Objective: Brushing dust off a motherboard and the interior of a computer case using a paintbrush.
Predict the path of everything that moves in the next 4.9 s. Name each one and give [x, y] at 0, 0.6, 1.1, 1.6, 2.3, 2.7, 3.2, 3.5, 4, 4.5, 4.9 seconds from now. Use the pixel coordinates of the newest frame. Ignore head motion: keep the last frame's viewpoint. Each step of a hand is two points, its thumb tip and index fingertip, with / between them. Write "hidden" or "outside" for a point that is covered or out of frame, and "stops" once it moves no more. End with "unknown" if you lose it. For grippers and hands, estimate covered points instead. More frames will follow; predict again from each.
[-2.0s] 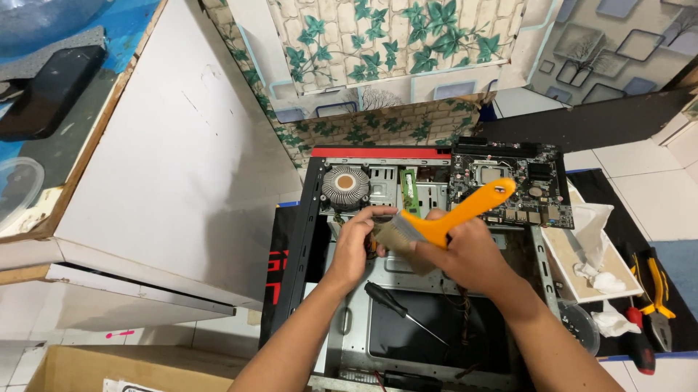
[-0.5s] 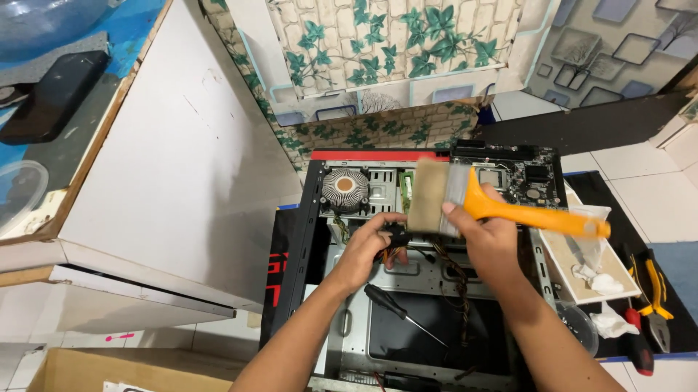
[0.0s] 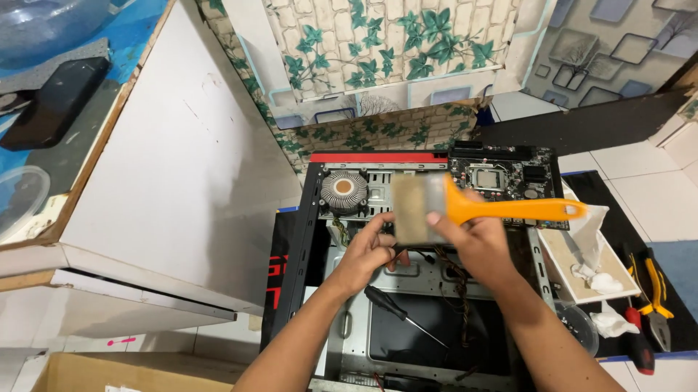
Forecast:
orange-handled paintbrush: [467, 208] [470, 208] [457, 216] [473, 209] [471, 210] [494, 207] [496, 208] [476, 212] [461, 211] [474, 221] [464, 239]
bundle of coloured power cables with black connectors: [390, 248] [394, 241] [386, 243] [392, 242] [393, 242] [410, 267] [374, 262] [379, 257] [380, 239] [398, 241] [398, 240]
left hand: [391, 256]/[406, 218] [390, 256]/[398, 212] [391, 256]/[400, 213] [390, 257]/[400, 212] [392, 258]/[403, 213] [406, 292]/[421, 267] [407, 331]/[419, 299] [416, 309]/[427, 279] [399, 251]/[396, 221] [408, 257]/[396, 231] [403, 253]/[395, 228]
right hand: [427, 217]/[442, 214] [436, 213]/[454, 220] [423, 229]/[442, 232] [432, 216]/[452, 222] [423, 217]/[445, 220] [453, 205]/[472, 218] [454, 207]/[477, 214] [439, 220]/[458, 223] [436, 224]/[427, 208] [428, 215]/[439, 214] [423, 236]/[447, 250]

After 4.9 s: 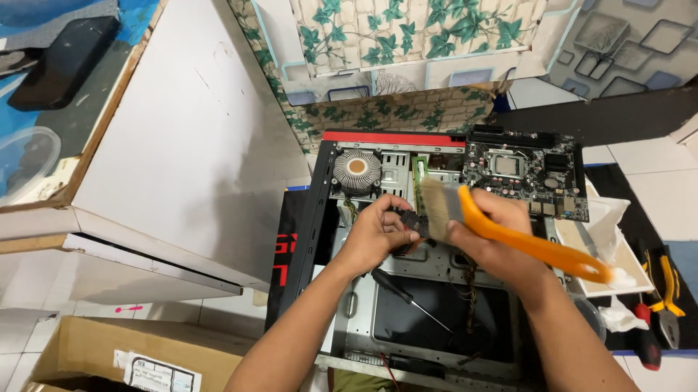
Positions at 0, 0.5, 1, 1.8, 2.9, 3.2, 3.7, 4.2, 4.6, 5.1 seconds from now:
orange-handled paintbrush: [485, 225] [474, 222] [494, 211] [486, 210] [465, 230] [466, 214] [481, 203] [493, 198] [481, 208] [490, 199]
bundle of coloured power cables with black connectors: [412, 223] [400, 228] [412, 225] [406, 226] [388, 238] [391, 232] [404, 233] [407, 230] [401, 242] [404, 243]
left hand: [417, 237]/[409, 212] [413, 234]/[405, 207] [413, 234]/[409, 207] [413, 236]/[410, 209] [399, 215]/[395, 195] [416, 226]/[412, 204] [414, 260]/[418, 205] [401, 248]/[414, 228] [415, 259]/[414, 239] [408, 254]/[407, 240]
right hand: [442, 220]/[466, 236] [436, 222]/[460, 230] [450, 197]/[461, 205] [446, 197]/[466, 218] [428, 234]/[454, 245] [425, 218]/[438, 237] [438, 206]/[452, 211] [449, 201]/[449, 194] [443, 218]/[431, 195] [456, 206]/[453, 197]

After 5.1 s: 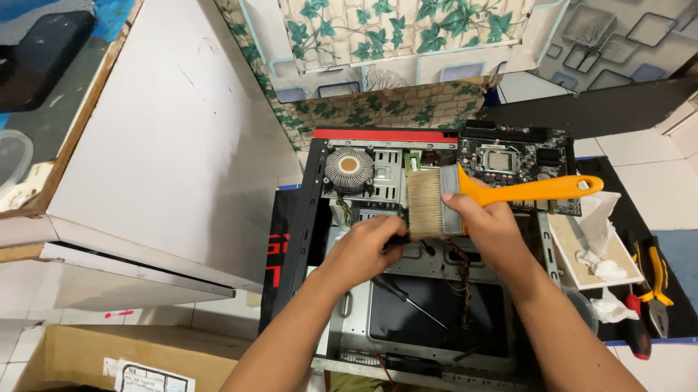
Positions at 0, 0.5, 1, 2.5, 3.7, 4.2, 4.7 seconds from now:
orange-handled paintbrush: [483, 194] [475, 206] [443, 227] [452, 231] [491, 201] [448, 223] [449, 217]
bundle of coloured power cables with black connectors: [397, 241] [405, 236] [379, 234] [386, 239] [402, 235] [380, 231] [393, 231]
right hand: [448, 202]/[446, 193] [435, 202]/[451, 216] [411, 230]/[427, 233] [425, 232]/[459, 241] [460, 191]/[463, 188] [414, 229]/[414, 214] [417, 223]/[421, 211]

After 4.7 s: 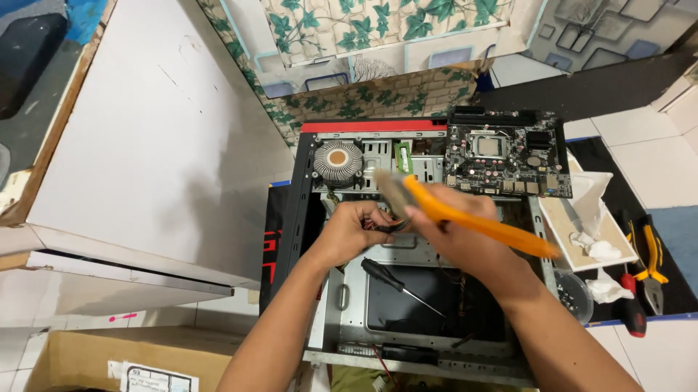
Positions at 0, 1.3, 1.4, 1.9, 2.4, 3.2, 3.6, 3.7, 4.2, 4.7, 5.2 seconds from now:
orange-handled paintbrush: [438, 209] [482, 186] [488, 185] [448, 201] [430, 207] [441, 196] [470, 189] [471, 187] [443, 198] [455, 191] [442, 190]
right hand: [407, 216]/[410, 204] [443, 185]/[447, 187] [444, 182]/[449, 183] [405, 207]/[409, 183] [412, 218]/[410, 204] [413, 204]/[420, 190] [428, 190]/[438, 184] [425, 188]/[437, 184] [411, 204]/[418, 191] [415, 195]/[420, 178] [408, 197]/[404, 196]

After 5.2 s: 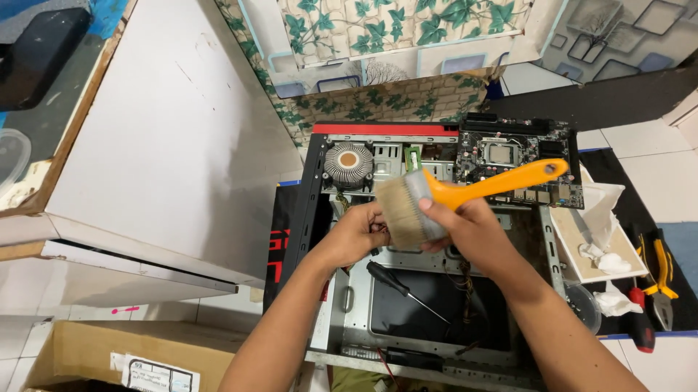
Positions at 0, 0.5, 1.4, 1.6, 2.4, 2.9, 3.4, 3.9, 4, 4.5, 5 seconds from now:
orange-handled paintbrush: [454, 196] [469, 187] [448, 211] [447, 218] [456, 203] [454, 205] [451, 208] [452, 209] [449, 215] [447, 221] [468, 200]
bundle of coloured power cables with black connectors: [381, 228] [387, 230] [376, 236] [372, 238] [386, 241] [386, 241] [386, 244] [384, 241] [386, 243] [392, 245] [403, 241]
left hand: [405, 242]/[412, 226] [395, 243]/[404, 234] [383, 253]/[385, 241] [378, 256]/[384, 243] [410, 258]/[409, 209] [387, 228]/[383, 233] [388, 232]/[383, 234] [365, 253]/[380, 237] [368, 252]/[382, 235] [390, 246]/[396, 232] [394, 239]/[399, 226]
right hand: [419, 202]/[414, 200] [438, 198]/[436, 202] [421, 222]/[455, 236] [415, 226]/[446, 253] [423, 214]/[408, 224] [430, 221]/[437, 226] [428, 228]/[433, 234] [431, 228]/[439, 233] [431, 235]/[435, 238] [429, 239]/[442, 254] [432, 221]/[450, 239]

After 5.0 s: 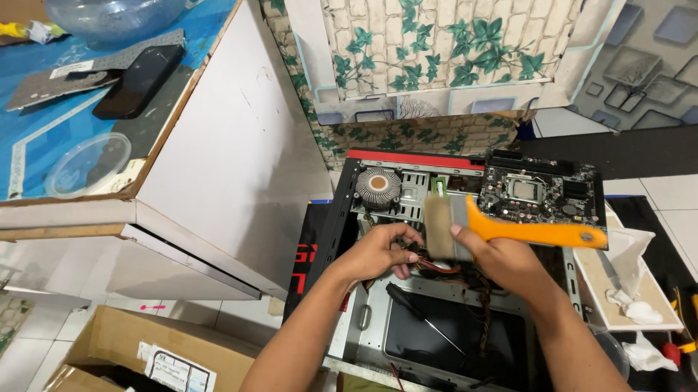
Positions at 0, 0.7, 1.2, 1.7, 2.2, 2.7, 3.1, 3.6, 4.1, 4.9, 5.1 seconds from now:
orange-handled paintbrush: [491, 228] [480, 235] [475, 238] [478, 236] [471, 230] [477, 228] [475, 228] [477, 227] [481, 221] [470, 222] [494, 214]
bundle of coloured power cables with black connectors: [425, 261] [425, 254] [405, 247] [418, 255] [422, 257] [420, 257] [427, 254] [420, 257] [428, 253] stops
left hand: [417, 258]/[422, 246] [423, 265]/[421, 249] [421, 263]/[421, 248] [427, 264]/[422, 249] [418, 263]/[418, 248] [418, 263]/[418, 247] [417, 262]/[419, 245] [417, 261]/[419, 246] [416, 261]/[419, 243] [412, 260]/[415, 242] [416, 259]/[422, 232]
right hand: [455, 243]/[471, 264] [437, 241]/[456, 241] [450, 267]/[454, 264] [430, 235]/[444, 237] [465, 242]/[463, 245] [446, 250]/[467, 258] [449, 237]/[459, 232] [442, 241]/[454, 251] [452, 236]/[467, 252] [445, 245]/[458, 254] [461, 228]/[467, 246]

